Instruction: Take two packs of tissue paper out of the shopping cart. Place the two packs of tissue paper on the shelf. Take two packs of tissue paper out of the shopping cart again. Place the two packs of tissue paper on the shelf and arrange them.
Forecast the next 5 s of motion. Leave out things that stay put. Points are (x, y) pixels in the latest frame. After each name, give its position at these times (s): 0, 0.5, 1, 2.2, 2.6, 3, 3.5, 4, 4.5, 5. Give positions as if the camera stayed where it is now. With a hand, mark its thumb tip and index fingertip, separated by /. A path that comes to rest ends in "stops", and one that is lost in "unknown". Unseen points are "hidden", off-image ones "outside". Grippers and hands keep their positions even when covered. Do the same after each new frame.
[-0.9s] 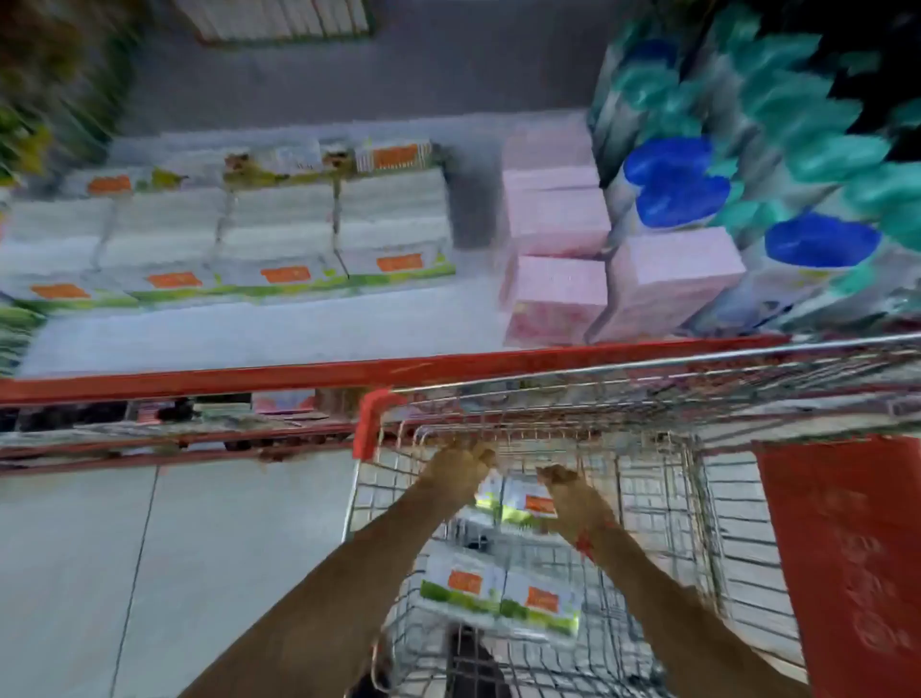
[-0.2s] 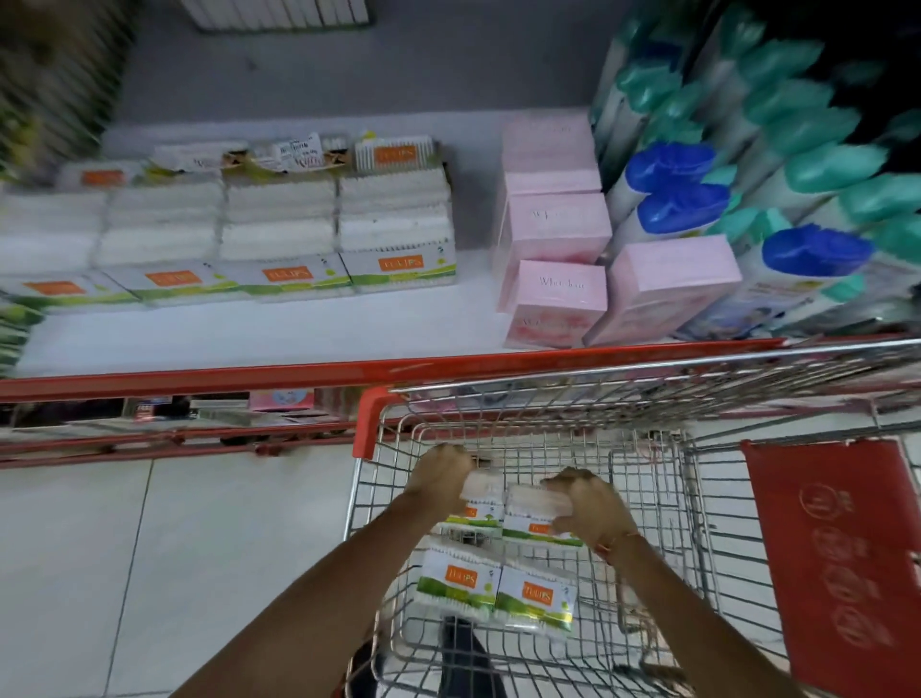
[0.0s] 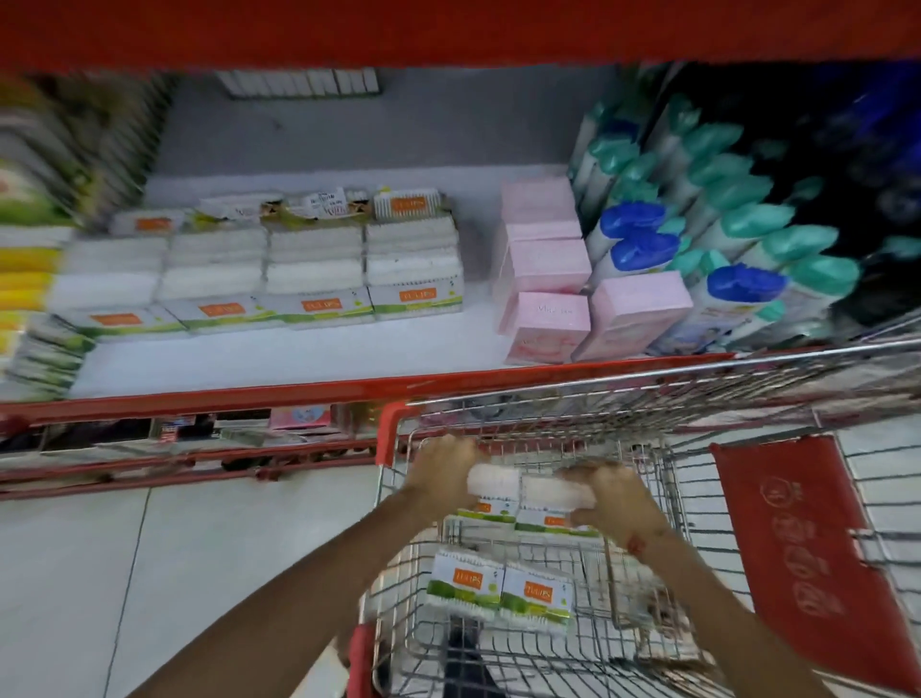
white tissue pack with orange and green label: (486, 494) (296, 405) (107, 355) (88, 364) stops
white tissue pack with orange and green label: (555, 507) (417, 398) (222, 349) (205, 356) stops
white tissue pack with orange and green label: (465, 581) (465, 581) (465, 581) (465, 581) (475, 586) (478, 597) (472, 537) (350, 353) (354, 347) (315, 349)
white tissue pack with orange and green label: (537, 594) (537, 594) (537, 594) (537, 594) (532, 593) (534, 606) (545, 559) (452, 373) (428, 340) (453, 339)
left hand: (478, 501)/(481, 463) (287, 430)/(297, 348) (91, 368)/(91, 303) (398, 437)/(406, 435) (463, 545)/(473, 528) (464, 574)/(471, 537) (451, 546)/(465, 502) (321, 379)/(334, 309) (312, 353)/(334, 305) (215, 348)/(215, 334)
right hand: (560, 519)/(555, 469) (418, 427)/(422, 349) (223, 359)/(221, 298) (435, 472)/(430, 460) (527, 587)/(533, 546) (529, 603)/(540, 570) (549, 574)/(540, 528) (460, 397)/(451, 332) (430, 355)/(420, 300) (314, 351)/(324, 341)

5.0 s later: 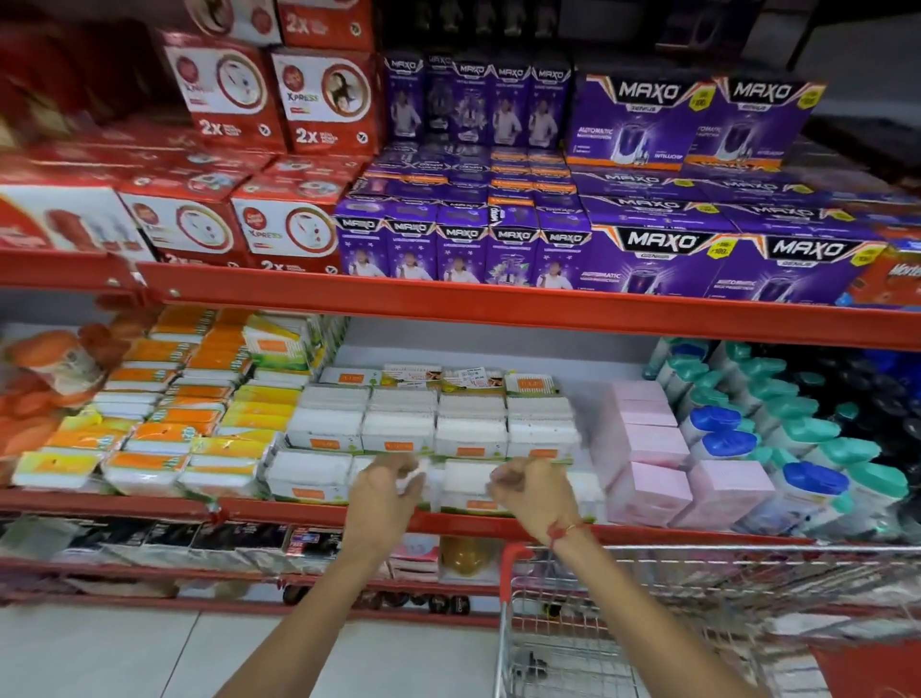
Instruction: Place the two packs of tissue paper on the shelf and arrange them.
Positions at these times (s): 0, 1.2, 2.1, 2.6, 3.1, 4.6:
white tissue pack with orange and green label: (308, 476) (311, 452) stops
white tissue pack with orange and green label: (389, 479) (397, 458) (389, 460) stops
white tissue pack with orange and green label: (476, 486) (480, 485) (474, 475) (472, 463) stops
white tissue pack with orange and green label: (570, 492) (570, 492) (552, 478) (547, 466) stops
left hand: (421, 475)/(417, 465) (324, 448)/(327, 465) (469, 470)/(470, 478) (470, 453)/(468, 468) (348, 473)/(341, 398) (488, 471)/(485, 393)
right hand: (490, 487)/(493, 481) (388, 445)/(394, 468) (542, 471)/(545, 489) (539, 456)/(534, 483) (365, 476)/(385, 387) (524, 483)/(524, 384)

